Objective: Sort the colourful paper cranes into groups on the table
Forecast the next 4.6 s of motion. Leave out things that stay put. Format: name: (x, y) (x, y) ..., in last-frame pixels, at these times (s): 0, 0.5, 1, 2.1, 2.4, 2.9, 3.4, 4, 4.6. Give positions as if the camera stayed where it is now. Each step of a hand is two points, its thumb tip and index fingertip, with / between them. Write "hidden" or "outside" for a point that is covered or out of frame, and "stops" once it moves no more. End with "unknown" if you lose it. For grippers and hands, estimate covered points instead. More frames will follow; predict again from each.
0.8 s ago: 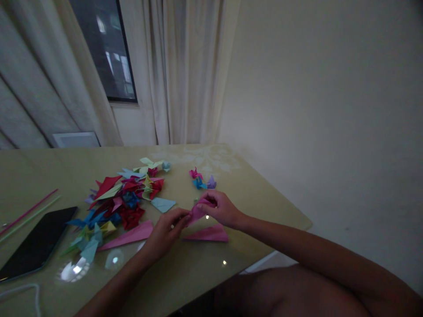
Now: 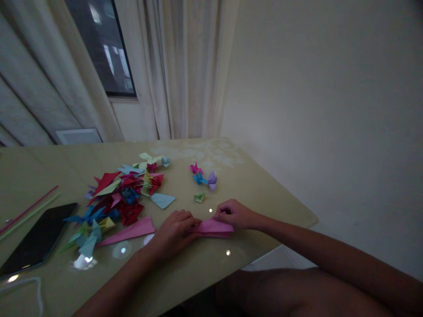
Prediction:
pink folded paper plane: (213, 226) (208, 231) stops
light blue folded paper plane: (162, 200) (162, 200) (162, 200) (177, 205) (182, 199) (204, 217) (213, 223) (211, 214) (213, 218)
left hand: (198, 233)/(202, 225) (198, 236)/(199, 233) (197, 236)/(200, 230) (171, 206)/(167, 207) (175, 202)/(175, 205) (195, 219)/(198, 221) (199, 225)/(205, 219) (199, 220)/(199, 222) (198, 221)/(203, 216)
right hand: (213, 218)/(219, 223) (213, 224)/(216, 221) (213, 241)/(207, 219) (214, 244)/(208, 226) (209, 236)/(202, 204) (210, 217)/(216, 217) (215, 218)/(224, 218) (216, 217)/(220, 214) (216, 212)/(222, 215)

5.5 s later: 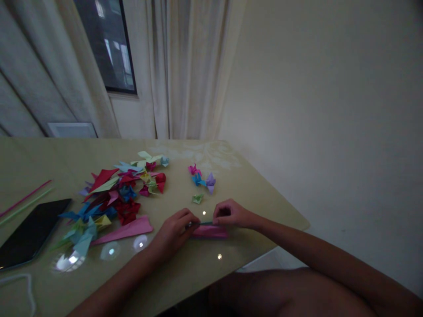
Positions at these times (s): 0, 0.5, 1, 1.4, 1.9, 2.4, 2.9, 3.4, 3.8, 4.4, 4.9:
pale green paper crane: (152, 184) (152, 184) (152, 184) (152, 182) (191, 200) (205, 200) (213, 195) (215, 190) (218, 186) stops
magenta paper crane: hidden hidden hidden hidden (151, 168) (153, 177) (156, 186) (158, 195) (186, 211) (202, 206) (202, 203)
red paper crane: (161, 180) (161, 180) (161, 180) (161, 180) (161, 180) (161, 180) (161, 180) (161, 180) (161, 180) (160, 179) (170, 190)
left hand: (196, 224)/(200, 225) (196, 228)/(200, 226) (193, 222)/(195, 222) (151, 196)/(155, 194) (180, 213)/(186, 205) (169, 203)/(173, 194) (151, 206)/(159, 194) (157, 197)/(161, 191) (186, 207)/(186, 202) (169, 199)/(168, 188) (165, 195)/(163, 184)
right hand: (212, 224)/(215, 222) (213, 223)/(214, 220) (213, 231)/(214, 219) (211, 234)/(208, 220) (201, 190)/(195, 195) (203, 199)/(207, 197) (218, 191)/(217, 192) (224, 185)/(222, 185) (196, 205)/(195, 202) (206, 206)/(204, 207) (203, 203)/(204, 200)

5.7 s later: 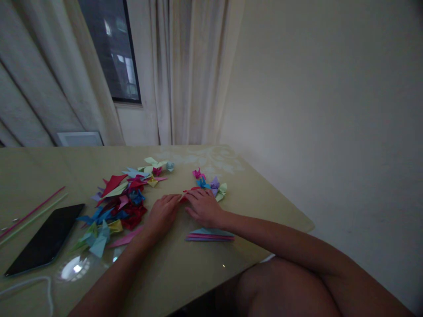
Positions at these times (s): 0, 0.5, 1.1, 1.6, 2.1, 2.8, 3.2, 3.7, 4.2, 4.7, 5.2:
blue paper crane: hidden hidden (183, 201) (199, 208) (202, 204) hidden hidden (202, 202) stops
teal paper crane: hidden hidden hidden hidden (164, 200) (194, 213) stops
red paper crane: hidden hidden (155, 187) (155, 187) (155, 187) (155, 187) (155, 187) (156, 186) (176, 189) (200, 213) (213, 208)
left hand: (175, 204)/(182, 197) (147, 198)/(144, 194) (181, 204)/(183, 200) (152, 201)/(149, 194) (157, 201)/(161, 199) (188, 215)/(190, 216) (189, 215)/(191, 214) (163, 198)/(163, 190) (178, 199)/(179, 196) (195, 221)/(202, 217) (153, 197)/(152, 194)
right hand: (184, 209)/(183, 196) (189, 207)/(189, 192) (189, 201)/(188, 192) (206, 215)/(202, 213) (204, 212)/(201, 208) (196, 213)/(195, 212) (194, 220)/(195, 213) (199, 212)/(202, 209) (196, 210)/(196, 197) (201, 215)/(197, 213) (219, 213)/(217, 212)

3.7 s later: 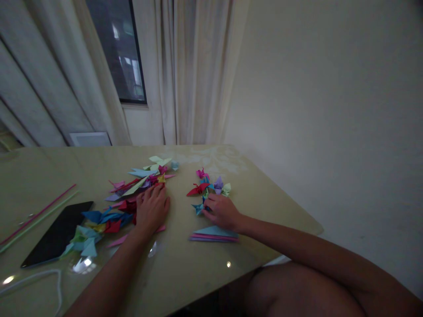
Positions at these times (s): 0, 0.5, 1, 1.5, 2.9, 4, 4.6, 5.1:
red paper crane: (160, 186) (180, 189) (203, 213) (216, 208) hidden hidden hidden (222, 205)
dark red paper crane: (141, 214) (141, 214) (141, 214) hidden hidden (189, 201) (191, 202) (193, 202)
dark red paper crane: (130, 208) (130, 208) (130, 208) hidden hidden hidden (195, 206) (229, 199)
left hand: (167, 197)/(167, 190) (181, 199)/(182, 196) (198, 221)/(205, 217) (157, 197)/(156, 193) (146, 204)/(152, 204) (150, 211)/(147, 210) (194, 209)/(194, 208) (155, 217)/(153, 212)
right hand: (202, 211)/(205, 209) (199, 210)/(200, 197) (204, 215)/(200, 213) (222, 213)/(220, 212) (210, 210)/(209, 210) (195, 198)/(193, 196) (197, 214)/(195, 209) (235, 203)/(235, 203)

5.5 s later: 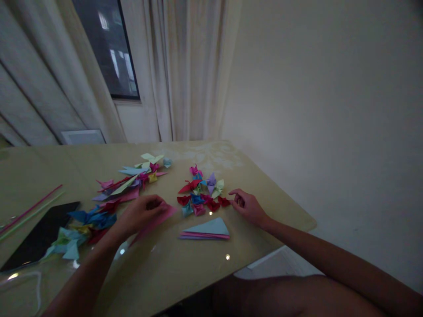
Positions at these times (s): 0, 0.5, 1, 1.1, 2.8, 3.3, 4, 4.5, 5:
long pink folded paper plane: (155, 221) (189, 234) (207, 220) (208, 221) (206, 234) stops
pale green folded paper plane: (124, 186) (124, 186) (124, 186) (124, 186) (130, 180) (129, 172) (182, 206) (191, 198) (213, 222)
left hand: (167, 208)/(164, 212) (192, 218)/(190, 213) (193, 218)/(196, 217) (193, 219)/(197, 217) (135, 193)/(129, 193) (134, 183)/(128, 176) (176, 205)/(175, 198) (192, 214)/(193, 216) (196, 230)/(201, 224)
right hand: (230, 201)/(228, 196) (197, 218)/(197, 217) (207, 212)/(213, 215) (208, 211)/(214, 216) unknown

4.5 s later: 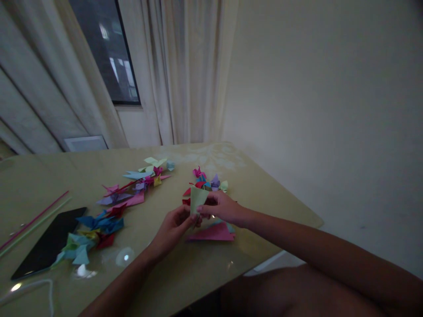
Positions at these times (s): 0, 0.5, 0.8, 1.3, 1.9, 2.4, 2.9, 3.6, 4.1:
pale green folded paper plane: (197, 200) (219, 223) (216, 229) (206, 228) (201, 226) (210, 227) hidden hidden hidden
pink folded paper plane: (134, 199) (134, 199) (134, 199) (146, 201) (158, 203) (177, 214) (202, 229) (208, 226) (208, 224)
left hand: (199, 215)/(200, 218) (203, 232)/(207, 226) (203, 238)/(207, 230) (151, 199)/(149, 199) (160, 203)/(158, 204) (198, 224)/(203, 216) (189, 229)/(202, 212) (191, 213)/(193, 208) (150, 194)/(151, 190)
right hand: (195, 207)/(198, 207) (216, 216)/(220, 212) (214, 224)/(217, 217) (214, 243)/(213, 227) (209, 241)/(210, 229) (198, 220)/(201, 215) (208, 230)/(208, 225) (216, 222)/(216, 219) (214, 216)/(218, 215)

